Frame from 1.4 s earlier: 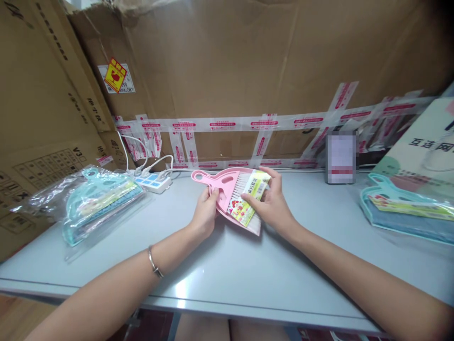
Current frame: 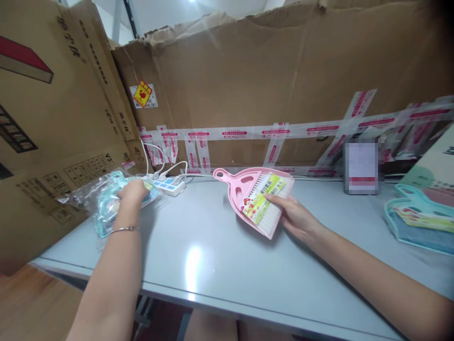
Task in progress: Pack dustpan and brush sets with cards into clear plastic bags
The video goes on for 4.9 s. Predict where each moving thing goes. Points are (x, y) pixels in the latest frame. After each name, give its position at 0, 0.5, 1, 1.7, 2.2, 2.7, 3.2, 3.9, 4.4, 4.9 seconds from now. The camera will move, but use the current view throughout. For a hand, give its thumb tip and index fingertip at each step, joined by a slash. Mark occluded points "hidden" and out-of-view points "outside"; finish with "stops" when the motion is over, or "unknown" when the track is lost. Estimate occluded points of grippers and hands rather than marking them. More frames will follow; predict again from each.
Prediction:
pink dustpan: (255, 196) (283, 178) (269, 196) (253, 196) (261, 189) (254, 190) (245, 193) (253, 190) (246, 200) (246, 202)
pink brush with white bristles: (258, 198) (284, 181) (271, 197) (254, 199) (261, 193) (254, 193) (245, 196) (253, 193) (245, 203) (246, 206)
yellow-green product card: (265, 197) (291, 181) (279, 193) (261, 200) (266, 196) (257, 199) (245, 198) (251, 191) (240, 201) (248, 209)
clear plastic bag: (99, 193) (210, 186) (206, 191) (225, 180) (244, 174) (245, 176) (243, 192) (251, 196) (243, 206) (245, 204)
left hand: (148, 191)/(144, 185) (223, 210)/(227, 208) (209, 201)/(212, 203) (237, 200)/(238, 206) (221, 179)/(211, 168) (250, 207)/(243, 192) (235, 196)/(235, 199) (242, 209)/(228, 186) (235, 232)/(246, 226) (238, 220)/(239, 226)
right hand: (263, 194)/(263, 188) (287, 181)/(288, 172) (277, 192)/(276, 185) (261, 198)/(260, 193) (268, 195)/(269, 187) (267, 194)/(266, 191) (266, 203)/(263, 187) (268, 201)/(274, 199) (273, 226)/(271, 205) (266, 221)/(272, 231)

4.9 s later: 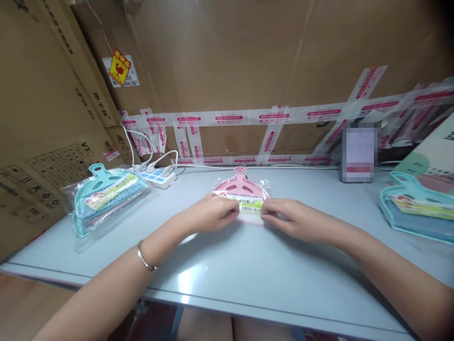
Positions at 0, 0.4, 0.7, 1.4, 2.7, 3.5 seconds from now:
pink dustpan: (241, 195) (243, 194) (241, 194) (244, 197) (251, 183) (236, 189)
pink brush with white bristles: (242, 199) (243, 198) (241, 197) (242, 199) (252, 183) (241, 186)
yellow-green product card: (244, 203) (244, 200) (240, 199) (244, 199) (264, 191) hidden
clear plastic bag: (243, 200) (243, 198) (240, 197) (240, 204) (146, 142) (90, 172)
left hand: (233, 215)/(234, 221) (225, 201)/(223, 193) (226, 202)/(209, 209) (227, 193)/(222, 192) (136, 153)/(147, 159) (222, 177)/(218, 170)
right hand: (263, 216)/(270, 225) (267, 209)/(264, 197) (270, 208)/(271, 198) (260, 223)/(258, 230) (266, 191)/(265, 183) unknown

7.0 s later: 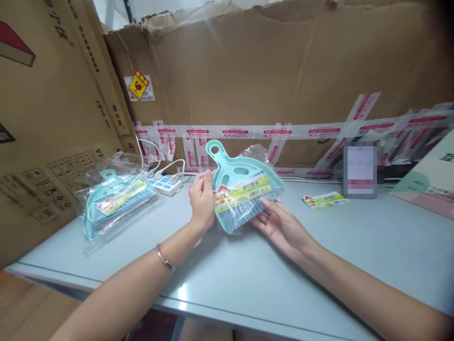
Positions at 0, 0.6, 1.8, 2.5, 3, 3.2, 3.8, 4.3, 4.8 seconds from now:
teal dustpan: (243, 188) (238, 194) (390, 136) (256, 219) (214, 171) (217, 188) (215, 182) (244, 222) (248, 213)
teal brush with blue bristles: (245, 194) (240, 201) (395, 144) (260, 218) (250, 184) (253, 194) (254, 196) (266, 194) (260, 197)
yellow-green product card: (243, 192) (243, 205) (345, 219) stops
clear plastic bag: (245, 185) (235, 171) (131, 169) (132, 186) stops
left hand: (210, 171)/(218, 177) (210, 163)/(209, 176) (168, 162)/(155, 145) (235, 213)/(232, 184) (207, 174)/(195, 176) (209, 192)/(204, 192) (199, 180)/(198, 180) (201, 176)/(199, 168) (230, 188)/(232, 177)
right hand: (258, 200)/(260, 195) (261, 207)/(263, 200) (386, 171)/(412, 157) (251, 212)/(248, 197) (262, 190)/(249, 190) (263, 205)/(244, 206) (274, 192)/(265, 196) (276, 176)/(271, 167) (257, 191)/(270, 196)

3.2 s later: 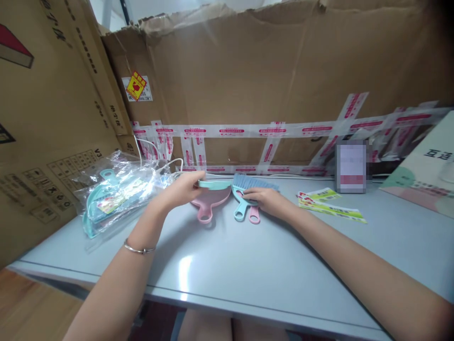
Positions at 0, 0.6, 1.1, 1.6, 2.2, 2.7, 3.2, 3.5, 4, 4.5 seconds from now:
teal dustpan: (214, 184) (213, 178) (239, 213) (244, 207) (247, 247) (237, 220) (240, 215) (229, 213) (225, 214) (240, 214)
teal brush with blue bristles: (250, 190) (251, 192) (261, 190) (256, 193) (252, 196) (260, 185) (315, 156) (243, 213) (240, 223) (241, 216)
left hand: (207, 189)/(202, 189) (198, 177)/(196, 178) (199, 173)/(197, 165) (226, 184)/(229, 174) (243, 215)/(228, 221) (232, 194)/(237, 187) (230, 190)/(236, 186) (232, 187)/(237, 188) (231, 186)/(236, 190) (240, 198)/(240, 189)
right hand: (259, 201)/(242, 202) (270, 189)/(261, 193) (270, 172)/(266, 164) (253, 187)/(265, 192) (264, 204)/(256, 200) (269, 189)/(268, 189) (323, 149)/(311, 152) (250, 196)/(248, 196) (251, 207)/(249, 206) (246, 196)/(253, 195)

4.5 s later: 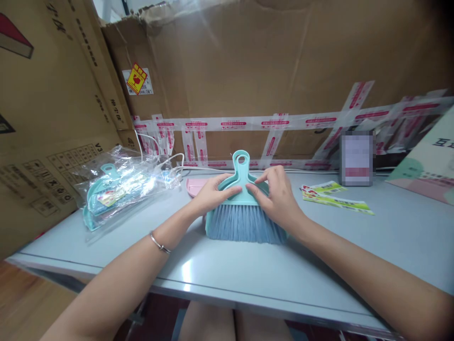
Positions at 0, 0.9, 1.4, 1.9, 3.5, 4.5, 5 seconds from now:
yellow-green product card: (324, 189) (324, 189) (324, 189) (324, 189) hidden (241, 213) (239, 163)
teal dustpan: (243, 204) (243, 215) (241, 207) (241, 208) (236, 205) (241, 209) (237, 172)
teal brush with blue bristles: (244, 206) (241, 210) (239, 203) (239, 204) (236, 202) (241, 206) (241, 174)
yellow-green product card: (340, 202) (340, 202) (340, 202) (340, 202) hidden (329, 194) (329, 194)
left hand: (243, 187)/(243, 179) (239, 183)/(233, 195) (235, 179)/(228, 190) (234, 180)/(224, 191) (230, 179)/(221, 189) (237, 217)/(242, 196) (225, 181)/(217, 159)
right hand: (249, 185)/(256, 184) (244, 187)/(241, 191) (245, 186)/(238, 183) (246, 195)/(237, 187) unknown

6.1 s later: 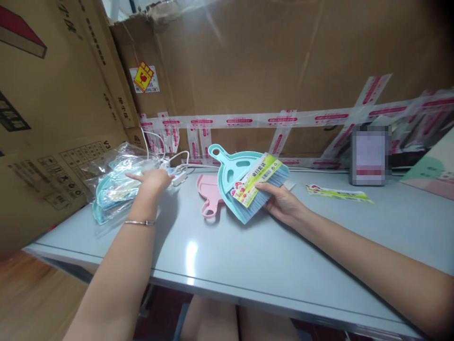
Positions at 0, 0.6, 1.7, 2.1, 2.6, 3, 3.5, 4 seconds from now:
yellow-green product card: (255, 180) (251, 185) (258, 179) (262, 176) (263, 175) (260, 176) (269, 172) (260, 165)
teal dustpan: (248, 182) (245, 192) (254, 177) (257, 173) (258, 170) (257, 170) (264, 168) (254, 164)
teal brush with blue bristles: (252, 184) (248, 194) (257, 181) (259, 177) (260, 174) (258, 174) (266, 172) (256, 167)
clear plastic bag: (140, 170) (216, 153) (248, 156) (254, 156) (254, 158) (251, 158) (258, 162) (253, 153)
left hand: (176, 176)/(166, 179) (215, 173)/(223, 162) (239, 177)/(245, 164) (229, 170)/(233, 176) (249, 182)/(246, 176) (239, 175)/(235, 173) (238, 176)/(245, 186) (239, 177)/(242, 176)
right hand: (254, 184)/(254, 176) (251, 190)/(248, 181) (257, 185)/(254, 172) (260, 182)/(263, 166) (258, 180)/(265, 165) (256, 181)/(261, 171) (266, 176)/(276, 164) (267, 162)/(259, 174)

